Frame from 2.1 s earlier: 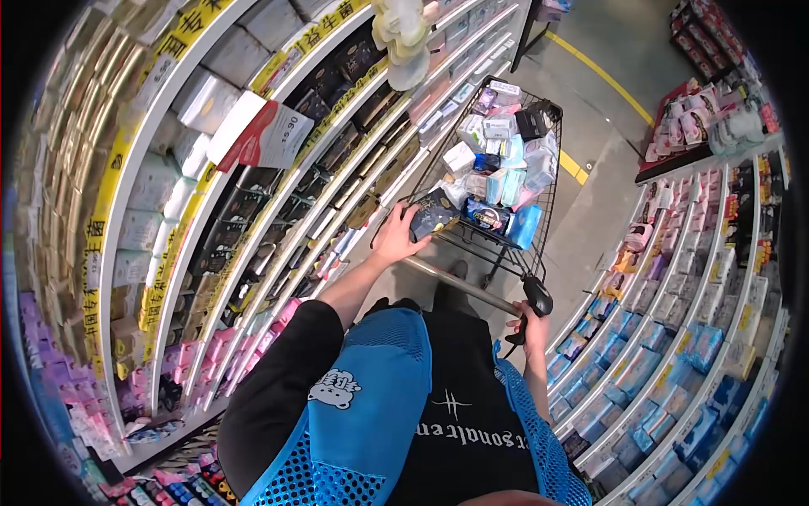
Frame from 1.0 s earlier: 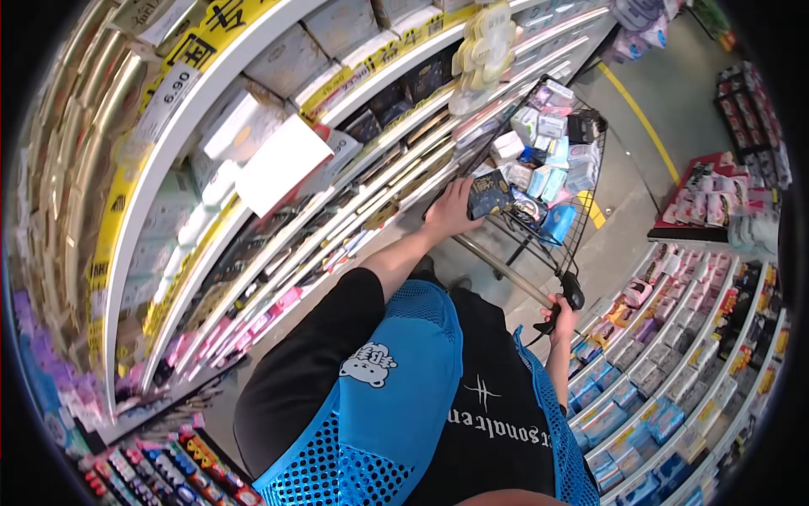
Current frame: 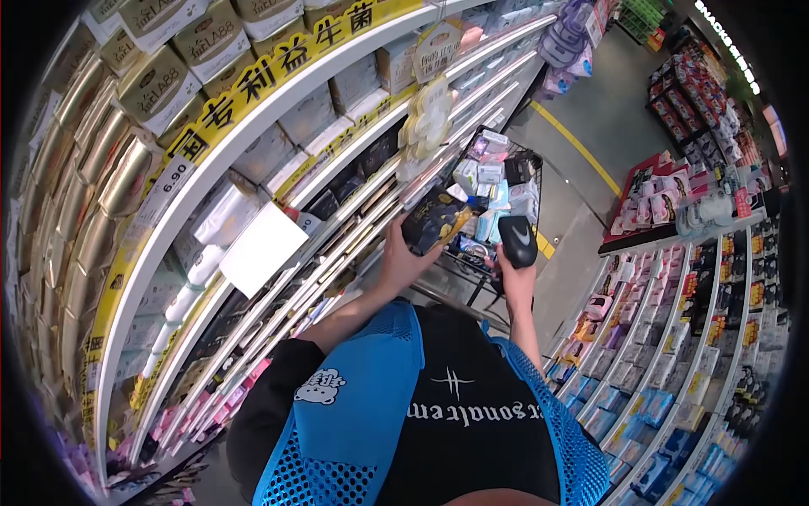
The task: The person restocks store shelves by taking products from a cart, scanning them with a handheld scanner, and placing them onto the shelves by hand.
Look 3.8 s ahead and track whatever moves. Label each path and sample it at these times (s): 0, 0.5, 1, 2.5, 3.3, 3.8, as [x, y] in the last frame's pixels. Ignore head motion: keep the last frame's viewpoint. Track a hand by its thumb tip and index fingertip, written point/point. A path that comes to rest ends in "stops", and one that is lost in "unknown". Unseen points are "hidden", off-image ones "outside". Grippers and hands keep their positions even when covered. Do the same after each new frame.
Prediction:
black handheld barcode scanner: [516, 240] [509, 240] [477, 263] [498, 280] [477, 297] [487, 296]
black and gold sanitary pad pack: [435, 221] [459, 252] [443, 271] [440, 268] [415, 256] [420, 254]
left hand: [439, 248]/[406, 213] [439, 274]/[429, 252] [452, 289]/[430, 256] [428, 269]/[439, 257] [391, 250]/[415, 246] [394, 247]/[420, 244]
right hand: [499, 250]/[501, 248] [484, 253]/[492, 243] [460, 284]/[464, 265] [479, 290]/[481, 279] [469, 322]/[471, 303] [476, 322]/[479, 302]

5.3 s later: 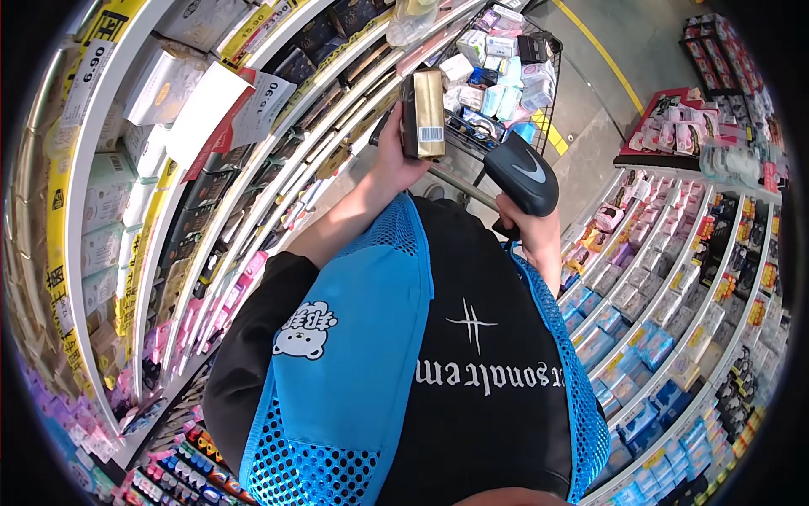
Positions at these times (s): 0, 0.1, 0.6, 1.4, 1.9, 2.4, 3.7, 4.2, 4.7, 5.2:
black handheld barcode scanner: [521, 175] [521, 174] [519, 177] [510, 181] [511, 180] [513, 175] [511, 153] [508, 147] [509, 158] [521, 149]
black and gold sanitary pad pack: [423, 114] [424, 114] [425, 113] [420, 119] [418, 117] [417, 114] [416, 129] [434, 147] [455, 162] [473, 160]
right hand: [498, 200]/[500, 186] [498, 199]/[501, 184] [494, 199]/[500, 184] [486, 206]/[492, 192] [488, 204]/[493, 191] [489, 200]/[494, 184] [492, 180]/[493, 158] [489, 171]/[491, 152] [499, 185]/[498, 169] [505, 175]/[507, 159]

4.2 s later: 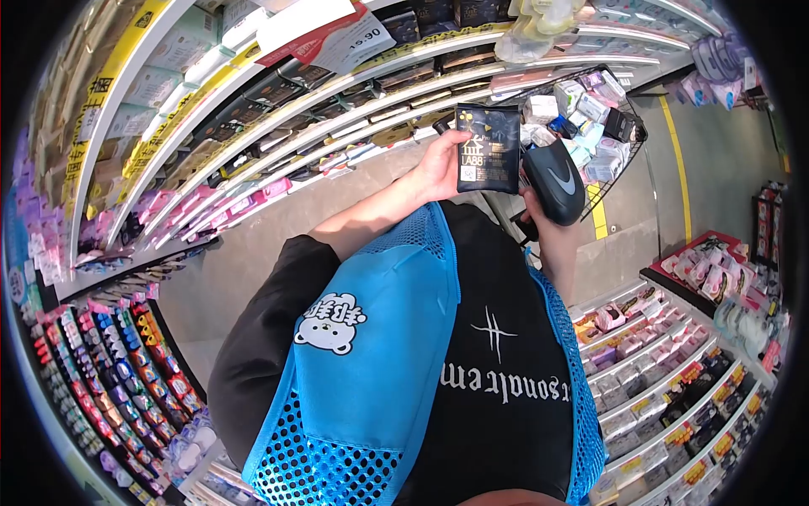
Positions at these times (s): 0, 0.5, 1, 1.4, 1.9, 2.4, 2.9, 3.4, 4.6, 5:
black handheld barcode scanner: [554, 181] [550, 194] [564, 191] [572, 188] [592, 214] [589, 217] [589, 219] [588, 224] stops
black and gold sanitary pad pack: [488, 149] [500, 172] [517, 180] [515, 184] [459, 31] [452, 14] [421, 4] hidden hidden hidden
left hand: [467, 130]/[501, 136] [471, 154]/[515, 161] [514, 181]/[515, 169] [509, 196]/[503, 152] [462, 47]/[439, 23] [447, 30]/[435, 10] [435, 22]/outside [440, 23]/[439, 4] [437, 16]/outside [433, 15]/outside
right hand: [526, 193]/[536, 178] [529, 212]/[535, 200] [539, 207]/[548, 196] [549, 198]/[556, 185] [571, 219]/[572, 209] [570, 222]/[572, 211] [568, 223]/[571, 212] [568, 227]/[572, 214] [564, 233]/[566, 222] [564, 236]/[565, 226]

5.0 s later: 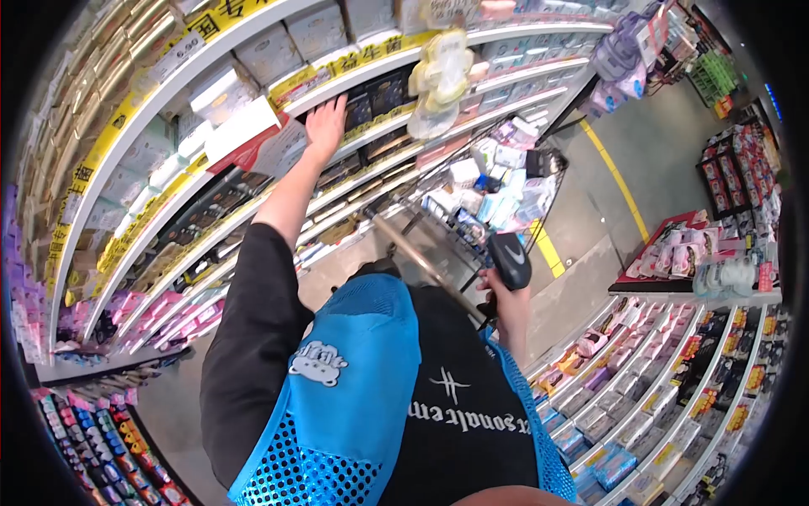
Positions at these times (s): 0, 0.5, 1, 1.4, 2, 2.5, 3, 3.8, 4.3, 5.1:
wire shopping cart: [490, 192] [515, 194] [515, 195] [524, 205] [535, 209] [535, 201] [541, 201] [536, 201] [526, 196] [540, 206]
black handheld barcode scanner: [509, 259] [525, 259] [512, 305] [533, 310] [547, 305] [551, 301] [556, 303] [544, 302] [540, 307] [542, 310]
left hand: [343, 112]/[341, 97] [420, 223]/[417, 214] [423, 245]/[412, 242] [436, 254]/[426, 250] [446, 250]/[437, 248] [453, 249]/[445, 246] [455, 250]/[449, 248] [449, 252]/[443, 249] [453, 250]/[450, 248] [506, 230]/[508, 214]
right hand: [489, 274]/[489, 266] [508, 277]/[509, 283] [497, 318]/[494, 320] [519, 320]/[515, 319] [534, 316]/[529, 316] [538, 312]/[534, 311] [544, 313]/[541, 312] [534, 316]/[530, 314] stops

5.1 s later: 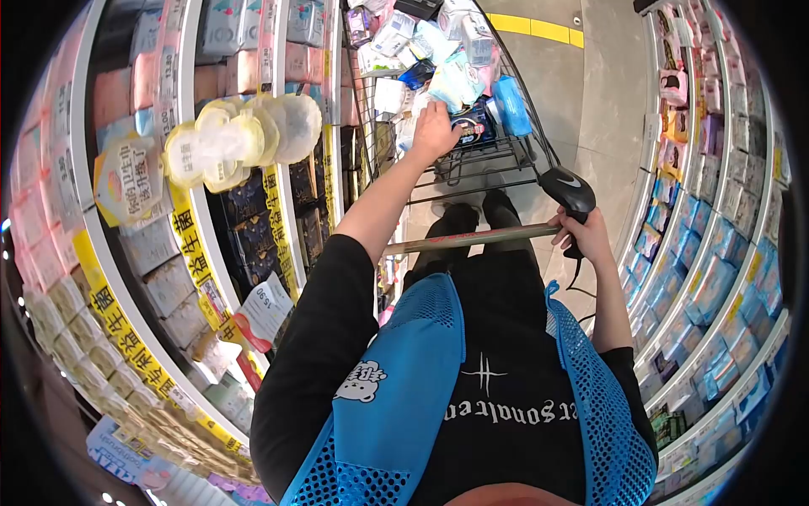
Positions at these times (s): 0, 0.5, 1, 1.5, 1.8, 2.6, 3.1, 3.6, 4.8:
wire shopping cart: [442, 89] [478, 80] [471, 86] [426, 117] [399, 140] [398, 194] [420, 198] [412, 206] [430, 192]
black handheld barcode scanner: [568, 192] [563, 191] [561, 194] [552, 196] [544, 203] [481, 225] [482, 224] [479, 230] [507, 213]
light blue and white sanitary pad pack: [455, 83] [471, 82] [469, 86] [371, 209] [359, 300] [379, 392] [405, 387] [402, 411] [405, 402]
left hand: [458, 127]/[441, 108] [474, 82]/[452, 59] [476, 95]/[436, 69] [376, 235]/[376, 216] [375, 319]/[366, 297] [393, 396]/[372, 382] [393, 393]/[388, 378] [379, 413]/[386, 396] [389, 409]/[393, 388]
right hand: [564, 218]/[560, 213] [563, 219]/[558, 214] [561, 222]/[558, 218] [552, 221]/[550, 217] [544, 224]/[541, 219] [486, 240]/[487, 236] [490, 239]/[491, 234] [487, 244]/[488, 239] [518, 230]/[518, 229]

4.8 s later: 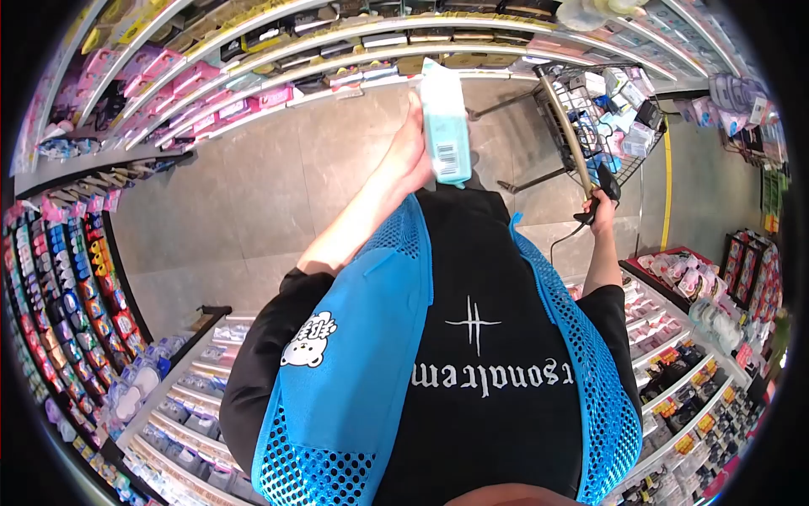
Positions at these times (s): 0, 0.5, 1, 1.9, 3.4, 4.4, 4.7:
wire shopping cart: [604, 124] [620, 124] [624, 125] [622, 136] [646, 151] [618, 136] [618, 135]
black handheld barcode scanner: [608, 182] [617, 206] [619, 213] [614, 201] [617, 148] [611, 173] [609, 168]
light blue and white sanitary pad pack: [445, 124] [439, 142] [494, 111] [516, 85] [505, 106] [526, 118] [534, 120]
left hand: [415, 99]/[453, 98] [396, 112]/[464, 120] [473, 80]/[507, 89] [509, 88]/[458, 47] [475, 88]/[498, 65] [492, 91]/[520, 86] [508, 99]/[520, 89]
right hand: [594, 193]/[589, 193] [605, 211]/[599, 210] [609, 219]/[602, 218] [601, 210]/[601, 212] [597, 157]/[597, 156] [599, 173]/[594, 174] [598, 172]/[591, 173]

